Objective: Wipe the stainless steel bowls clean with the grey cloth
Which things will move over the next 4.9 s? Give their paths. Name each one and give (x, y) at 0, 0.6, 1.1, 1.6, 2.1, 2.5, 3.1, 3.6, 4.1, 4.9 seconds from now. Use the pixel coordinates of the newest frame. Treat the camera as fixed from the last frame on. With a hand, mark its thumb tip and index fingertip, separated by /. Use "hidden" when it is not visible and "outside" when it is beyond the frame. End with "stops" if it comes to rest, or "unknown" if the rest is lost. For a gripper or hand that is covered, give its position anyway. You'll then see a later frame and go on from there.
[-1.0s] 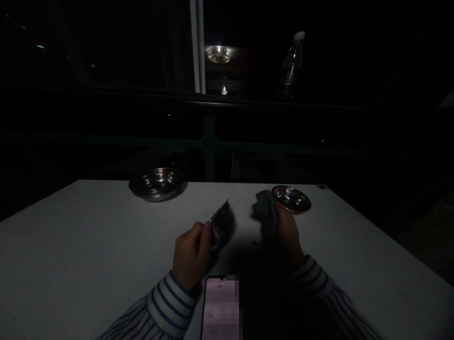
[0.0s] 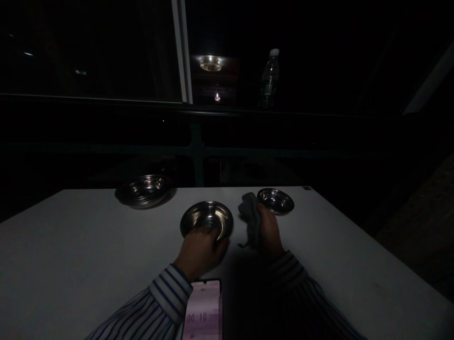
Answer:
grey cloth: (249, 220) (243, 224) (232, 205) (232, 204) (232, 200) (223, 188) (234, 205) (223, 195) (228, 192) (233, 198)
left hand: (227, 240)/(219, 241) (240, 203)/(238, 203) (226, 188)/(223, 196) (214, 182)/(211, 186) (228, 184)/(232, 188) (222, 186)/(226, 183) (238, 196)/(232, 179) (218, 179)/(223, 181) (219, 179)/(230, 181) (219, 193)/(217, 180)
right hand: (258, 204)/(246, 204) (248, 206)/(238, 205) (229, 212)/(230, 195) (247, 181)/(243, 178) (238, 189)/(233, 180) (228, 204)/(216, 188) (236, 188)/(227, 179) (236, 208)/(226, 192) (239, 191)/(226, 185) (256, 181)/(245, 180)

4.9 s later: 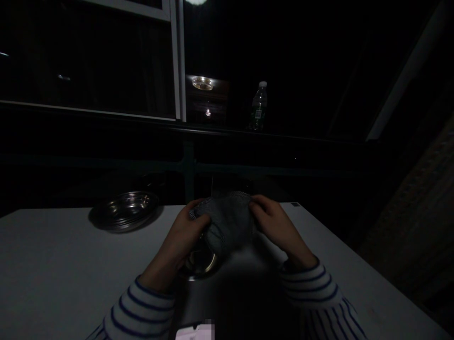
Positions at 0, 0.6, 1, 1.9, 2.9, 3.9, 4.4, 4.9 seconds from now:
grey cloth: (228, 221) (251, 228) (256, 229) (224, 223) (225, 227) (228, 233) (235, 241) (232, 235)
left hand: (213, 217)/(211, 201) (229, 248)/(234, 225) (245, 250)/(252, 235) (230, 215)/(230, 229) (189, 198)/(185, 194) (199, 222)/(202, 212) (232, 240)/(239, 241) (224, 222)/(224, 234)
right hand: (251, 203)/(240, 201) (278, 194)/(266, 186) (267, 198)/(255, 189) (227, 230)/(230, 226) (267, 200)/(257, 196) (272, 194)/(268, 194) (265, 198)/(259, 194) (266, 204)/(260, 196)

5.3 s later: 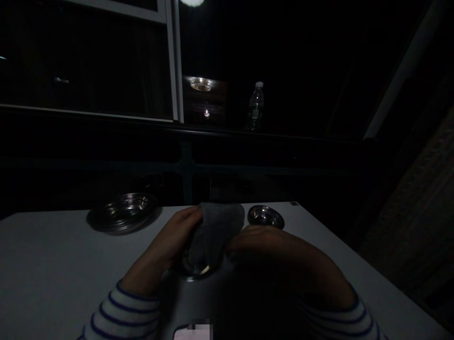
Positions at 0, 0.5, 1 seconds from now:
grey cloth: (218, 230) (223, 244) (239, 232)
left hand: (213, 210)/(218, 208) (216, 212)/(222, 215) (196, 204)/(196, 214)
right hand: (240, 271)/(220, 262) (234, 225)/(233, 222) (248, 217)/(242, 215)

